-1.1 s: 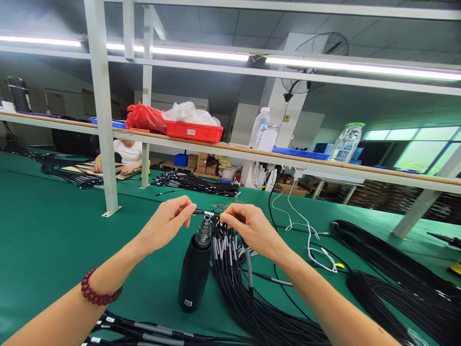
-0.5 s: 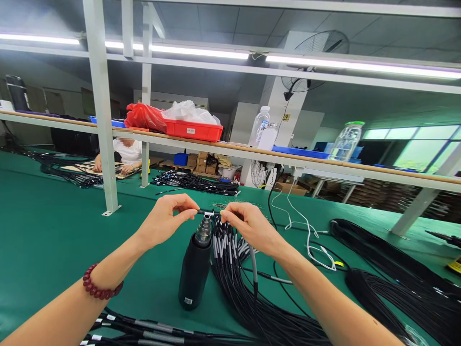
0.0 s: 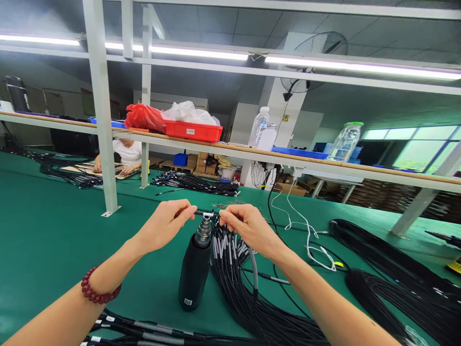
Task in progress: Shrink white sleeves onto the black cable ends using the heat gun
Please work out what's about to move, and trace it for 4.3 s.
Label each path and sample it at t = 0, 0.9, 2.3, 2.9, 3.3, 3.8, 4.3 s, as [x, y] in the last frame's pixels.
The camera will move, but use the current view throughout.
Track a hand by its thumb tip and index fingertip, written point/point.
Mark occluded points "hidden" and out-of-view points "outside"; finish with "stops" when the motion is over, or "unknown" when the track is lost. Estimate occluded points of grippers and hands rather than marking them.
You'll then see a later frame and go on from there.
black cable with white and grey sleeves: [207, 214] [248, 237] hidden hidden hidden hidden hidden
black cable with white and grey sleeves: hidden hidden [138, 243] [211, 226] [211, 219] [209, 214] [208, 215]
left hand: [197, 206]/[189, 223] [156, 258]/[155, 258] [142, 250]/[145, 244] [199, 224]/[186, 238] [197, 210]/[184, 226] [197, 207]/[185, 221] [196, 208]/[187, 221]
right hand: [219, 210]/[222, 229] [247, 234]/[247, 232] [254, 231]/[245, 225] [223, 221]/[231, 234] [218, 216]/[229, 226] [216, 213]/[225, 220] [215, 214]/[224, 221]

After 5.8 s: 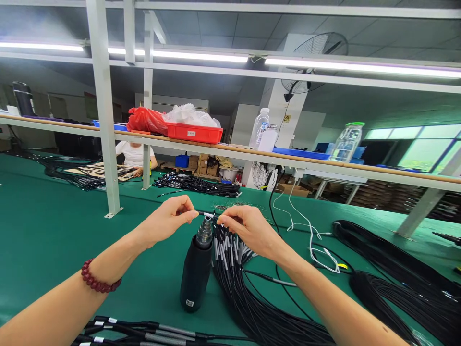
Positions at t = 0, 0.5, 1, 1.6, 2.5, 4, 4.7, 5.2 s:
black cable with white and grey sleeves: [208, 215] [208, 215] [208, 215] [206, 216] [208, 216] [216, 205] [248, 259] hidden
left hand: [201, 210]/[191, 217] [201, 206]/[185, 222] [201, 211]/[192, 215] [200, 203]/[184, 224] [199, 202]/[185, 223] [195, 205]/[194, 210] [125, 324]/[135, 324] [135, 288]/[128, 300]
right hand: [221, 215]/[221, 230] [219, 216]/[222, 228] [220, 216]/[220, 225] [218, 217]/[219, 227] [220, 217]/[218, 232] [224, 206]/[226, 218] [245, 260]/[248, 266] [262, 244]/[258, 248]

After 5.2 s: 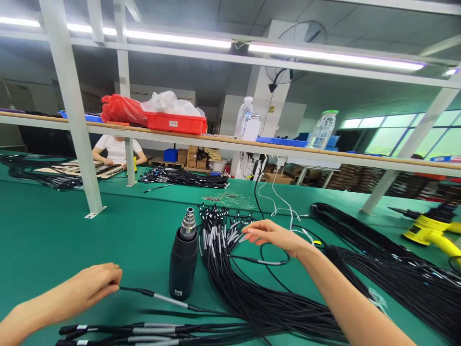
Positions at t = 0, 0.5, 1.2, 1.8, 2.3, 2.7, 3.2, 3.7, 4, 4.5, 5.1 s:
black cable with white and grey sleeves: [119, 287] [143, 263] [191, 213] [191, 208] stops
right hand: [245, 230]/[242, 235] [225, 229]/[215, 217] [200, 211]/[208, 220] [199, 206]/[205, 213] [199, 206]/[205, 212] [203, 208]/[201, 217] stops

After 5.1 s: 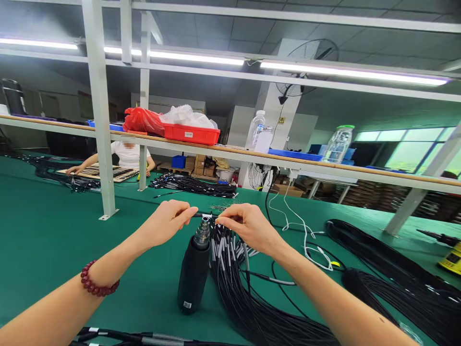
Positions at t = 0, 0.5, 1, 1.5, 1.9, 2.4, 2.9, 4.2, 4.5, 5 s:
black cable with white and grey sleeves: [207, 216] [207, 214] [206, 215] [221, 198] [249, 284] hidden hidden hidden hidden hidden
black cable with white and grey sleeves: hidden hidden hidden hidden hidden hidden [156, 251] [207, 219] stops
left hand: [199, 207]/[183, 225] [198, 211]/[188, 215] [197, 207]/[184, 221] [187, 212]/[184, 220] [129, 332]/[143, 323] unknown
right hand: [217, 217]/[217, 227] [219, 219]/[219, 225] [216, 219]/[218, 231] [228, 206]/[225, 216] [251, 293]/[250, 294] [250, 268]/[245, 264] [245, 234]/[238, 230] [214, 217]/[221, 224] [212, 216]/[219, 223] [216, 217]/[216, 223]

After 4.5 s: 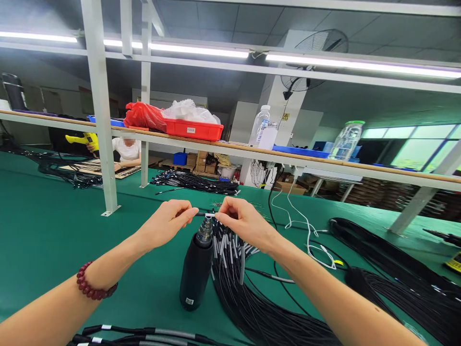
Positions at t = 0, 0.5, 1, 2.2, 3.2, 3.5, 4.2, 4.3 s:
left hand: [200, 208]/[186, 224] [201, 210]/[189, 221] [202, 206]/[185, 226] [203, 206]/[188, 222] [199, 207]/[193, 215] [200, 206]/[199, 212] stops

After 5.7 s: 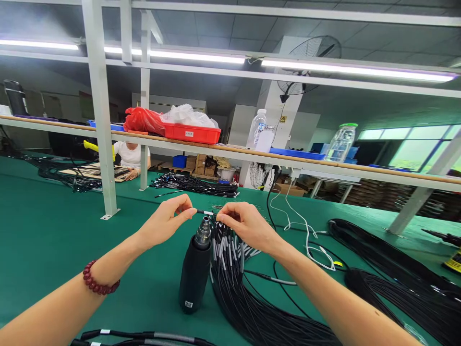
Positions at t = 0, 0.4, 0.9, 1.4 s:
black cable with white and grey sleeves: [208, 213] [215, 210] [241, 260] hidden
left hand: [198, 206]/[190, 218] [183, 211]/[178, 228] [144, 327]/[151, 312] unknown
right hand: [218, 215]/[220, 226] [223, 211]/[223, 226] [238, 265]/[236, 256] [225, 296]/[221, 275]

